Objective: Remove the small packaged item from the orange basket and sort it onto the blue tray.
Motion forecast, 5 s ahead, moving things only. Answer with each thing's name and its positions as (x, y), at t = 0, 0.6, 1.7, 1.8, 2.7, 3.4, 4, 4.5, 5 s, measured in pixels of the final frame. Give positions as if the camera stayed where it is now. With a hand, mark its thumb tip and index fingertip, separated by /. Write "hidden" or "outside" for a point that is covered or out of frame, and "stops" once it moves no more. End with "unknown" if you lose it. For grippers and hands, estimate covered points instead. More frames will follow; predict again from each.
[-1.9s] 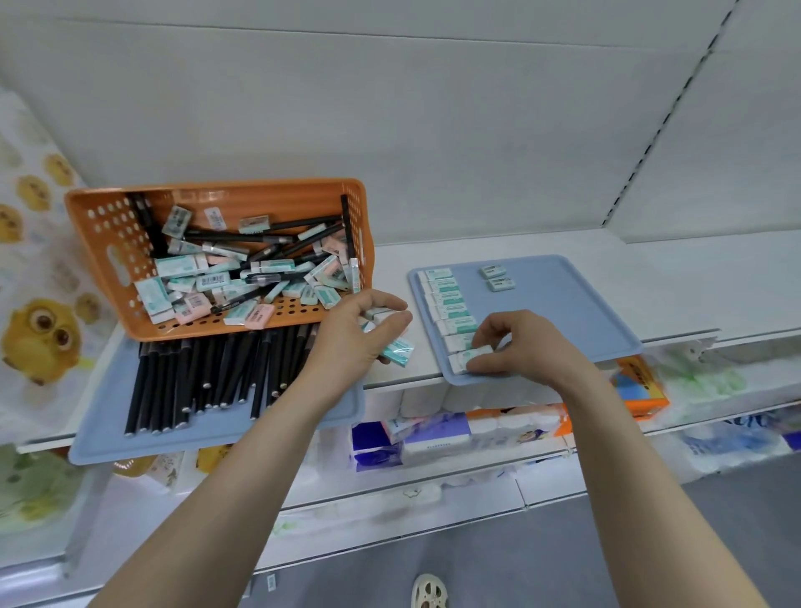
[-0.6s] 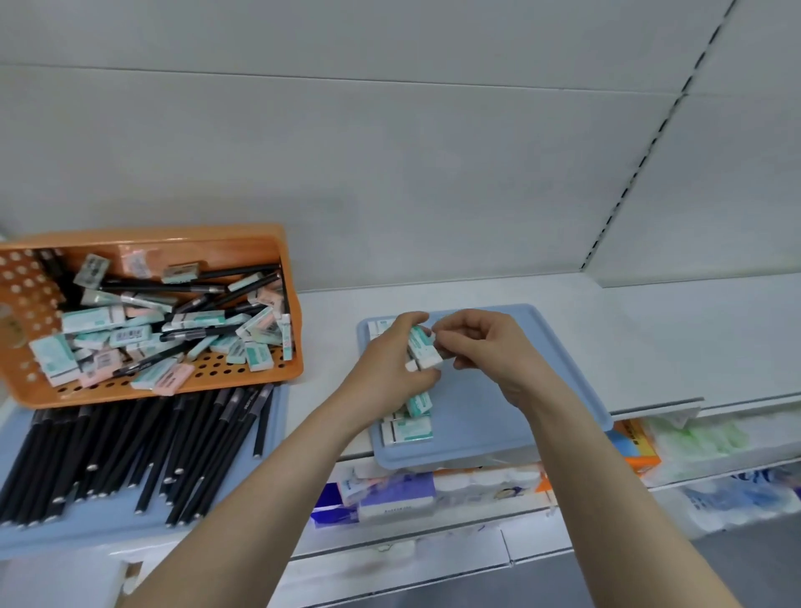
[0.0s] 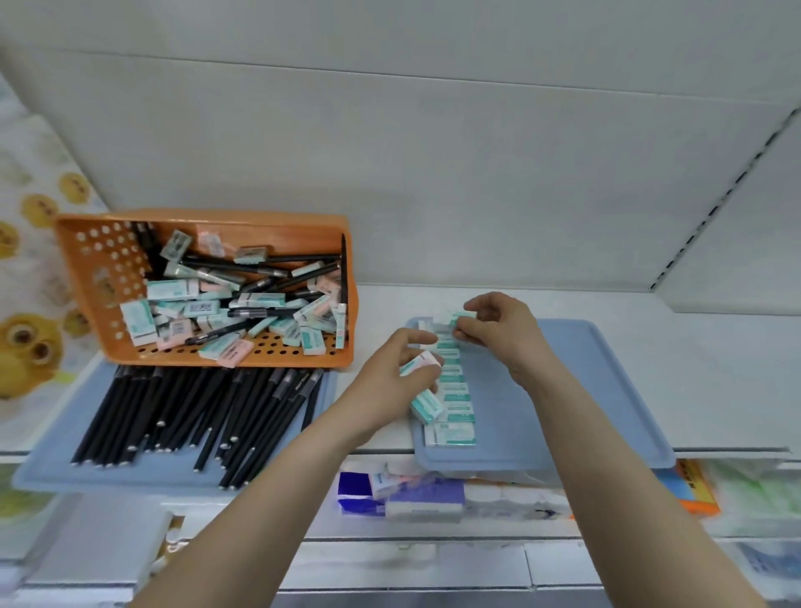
handful of white and teal erasers: (424, 386) (429, 359) (447, 359) (463, 363) (455, 366) hidden hidden hidden hidden
white and teal packaged eraser: (461, 321) (441, 328) stops
white and teal packaged eraser: (427, 405) (445, 361) hidden hidden hidden hidden hidden hidden hidden
small pink eraser: hidden hidden (549, 348) (534, 365) (503, 329) (555, 335) (547, 328) stops
left hand: (437, 366)/(437, 340) (419, 331)/(440, 338) (461, 375)/(451, 331) (472, 378)/(451, 323) (466, 369)/(454, 331) (480, 361)/(475, 329) (462, 356)/(459, 327) (201, 325)/(197, 288) (195, 313)/(203, 280)
right hand: (460, 324)/(466, 313) (457, 362)/(457, 353) (551, 337)/(530, 327) (526, 341)/(509, 349) (501, 335)/(483, 309) (556, 332)/(553, 318) (548, 327)/(542, 320) (320, 329)/(302, 307) (275, 301)/(264, 291)

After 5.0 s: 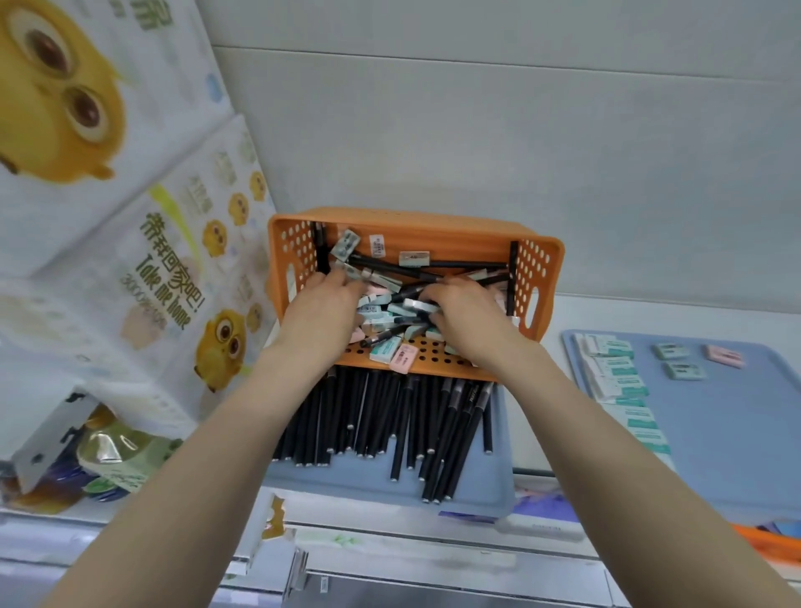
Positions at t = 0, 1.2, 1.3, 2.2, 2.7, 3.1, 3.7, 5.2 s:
handful of white and teal erasers: hidden (392, 270) (392, 271) (535, 328) (582, 386) (591, 394) (576, 390) (628, 381)
white and teal packaged eraser: hidden (443, 295) (449, 302) (648, 349) (636, 412) hidden hidden hidden
white and teal packaged eraser: hidden hidden hidden hidden (593, 389) (617, 411) (638, 433) hidden
left hand: (358, 314)/(363, 281) (395, 279)/(384, 255) (396, 279)/(385, 256) (537, 330)/(547, 314) (595, 387)/(594, 380) (626, 400)/(610, 390) (588, 386)/(583, 387) (658, 401)/(652, 380)
right hand: (439, 307)/(424, 296) (444, 295)/(440, 274) (452, 305)/(448, 282) (655, 351)/(643, 331) (634, 406)/(627, 396) (633, 388)/(624, 386) (660, 425)/(661, 425) (695, 393)/(688, 379)

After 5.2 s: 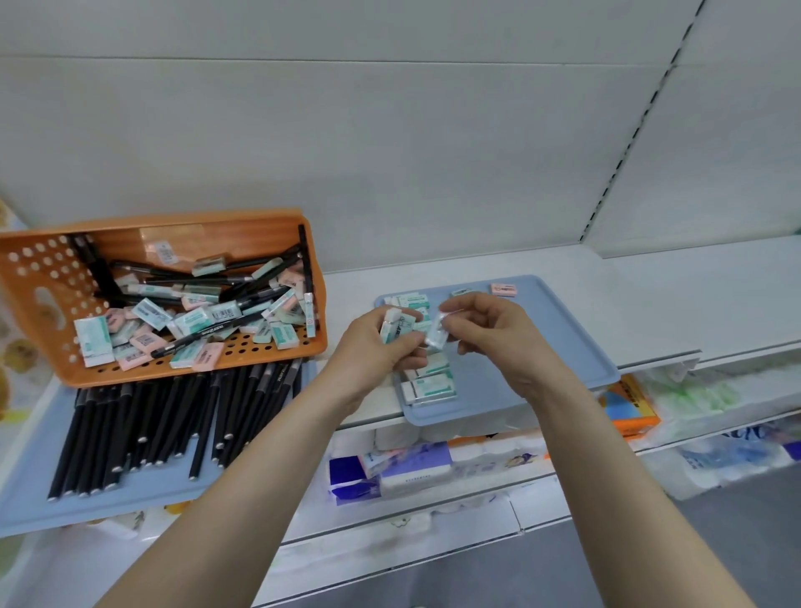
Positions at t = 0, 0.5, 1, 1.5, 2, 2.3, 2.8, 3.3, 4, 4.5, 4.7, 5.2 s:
handful of white and teal erasers: (398, 325) (406, 307) (398, 311) (401, 310) (410, 308) hidden hidden hidden hidden hidden hidden hidden
small green eraser: (437, 332) (485, 336) (482, 319) (482, 331) (480, 324) stops
small green eraser: hidden hidden hidden (427, 312) (444, 316) (490, 336) hidden hidden (485, 332) stops
white and teal packaged eraser: hidden hidden hidden hidden hidden (426, 321) (431, 321) (446, 311) hidden hidden hidden hidden
left hand: (420, 335)/(418, 320) (416, 309)/(421, 299) (419, 318)/(419, 302) (417, 320)/(422, 302) (434, 314)/(433, 300) (422, 323)/(422, 292) (438, 329)/(436, 306) (414, 355)/(416, 338) (278, 339)/(290, 325) (187, 350)/(176, 322) (182, 317)/(188, 301) (209, 320)/(212, 305)
right hand: (447, 322)/(443, 312) (528, 301)/(513, 297) (484, 329)/(484, 317) (499, 337)/(484, 320) (459, 309)/(456, 301) (498, 348)/(497, 338) (448, 320)/(446, 317) (463, 306)/(461, 299) (350, 289)/(341, 286) (274, 331)/(266, 315) (260, 326)/(242, 303) (268, 323)/(260, 310)

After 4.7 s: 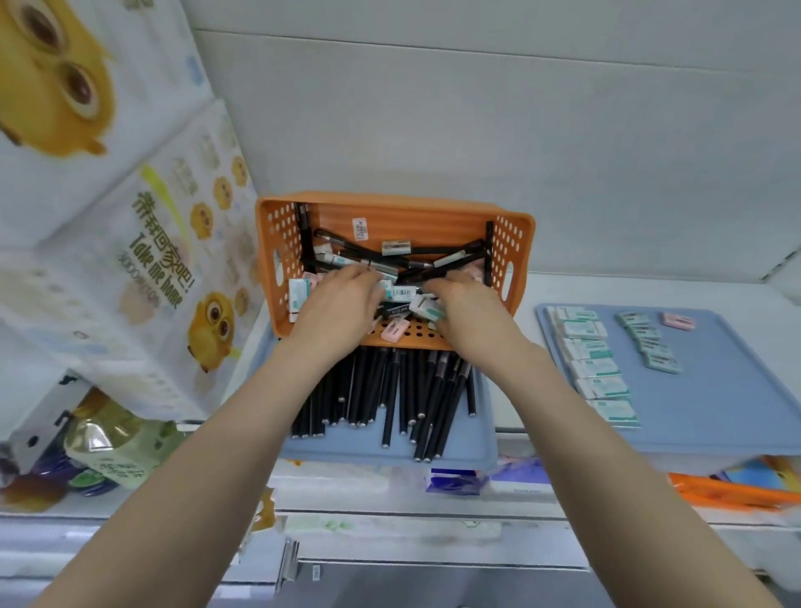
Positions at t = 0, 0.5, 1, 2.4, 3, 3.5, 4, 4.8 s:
handful of white and teal erasers: hidden hidden (392, 269) (559, 329) (561, 346) (600, 331) (613, 330) (614, 339)
white and teal packaged eraser: hidden hidden (432, 321) (644, 349) (597, 332) hidden hidden hidden
small green eraser: hidden hidden hidden hidden hidden (708, 343) (702, 351) (672, 379)
small green eraser: hidden hidden hidden hidden hidden hidden (634, 335) (644, 352)
left hand: (375, 292)/(375, 277) (393, 299)/(397, 286) (389, 274)/(382, 260) (571, 331)/(566, 316) (571, 354)/(570, 334) (607, 345)/(615, 322) (620, 344)/(630, 324) (628, 355)/(635, 336)
right hand: (442, 314)/(426, 289) (446, 312)/(435, 298) (437, 326)/(434, 329) (653, 361)/(650, 340) (617, 337)/(613, 336) (729, 345)/(720, 338) (724, 356)/(712, 344) (677, 391)/(679, 379)

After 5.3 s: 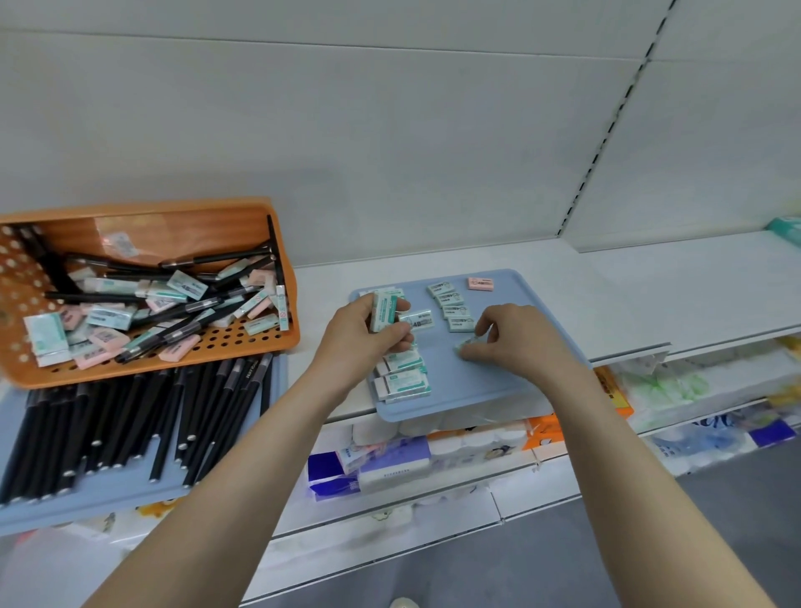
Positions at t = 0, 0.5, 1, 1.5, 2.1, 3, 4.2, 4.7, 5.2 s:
small green eraser: (418, 320) (455, 315) (460, 355) (470, 357) stops
white and teal packaged eraser: hidden hidden (406, 311) (427, 331) (425, 298) hidden hidden hidden hidden
left hand: (406, 324)/(408, 307) (403, 317)/(409, 297) (399, 320)/(408, 302) (407, 327)/(422, 309) (383, 355)/(384, 319) (350, 374)/(356, 348) outside outside outside
right hand: (461, 349)/(480, 337) (462, 316)/(461, 314) (468, 370)/(459, 349) (443, 322)/(438, 318) (442, 298)/(431, 291) (429, 345)/(421, 335) outside outside outside

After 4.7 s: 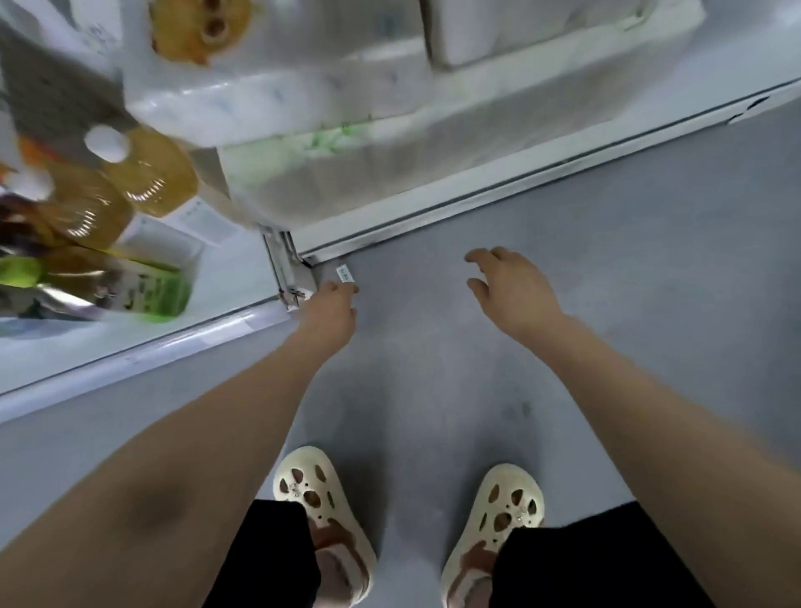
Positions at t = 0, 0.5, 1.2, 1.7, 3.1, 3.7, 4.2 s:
small green eraser with barcode: (344, 273) (345, 271) (439, 293) hidden hidden hidden hidden
left hand: (350, 307)/(352, 285) (354, 283)/(349, 276) (453, 318)/(433, 249) unknown
right hand: (473, 277)/(471, 254) (462, 292)/(457, 273) (507, 261)/(500, 260) unknown

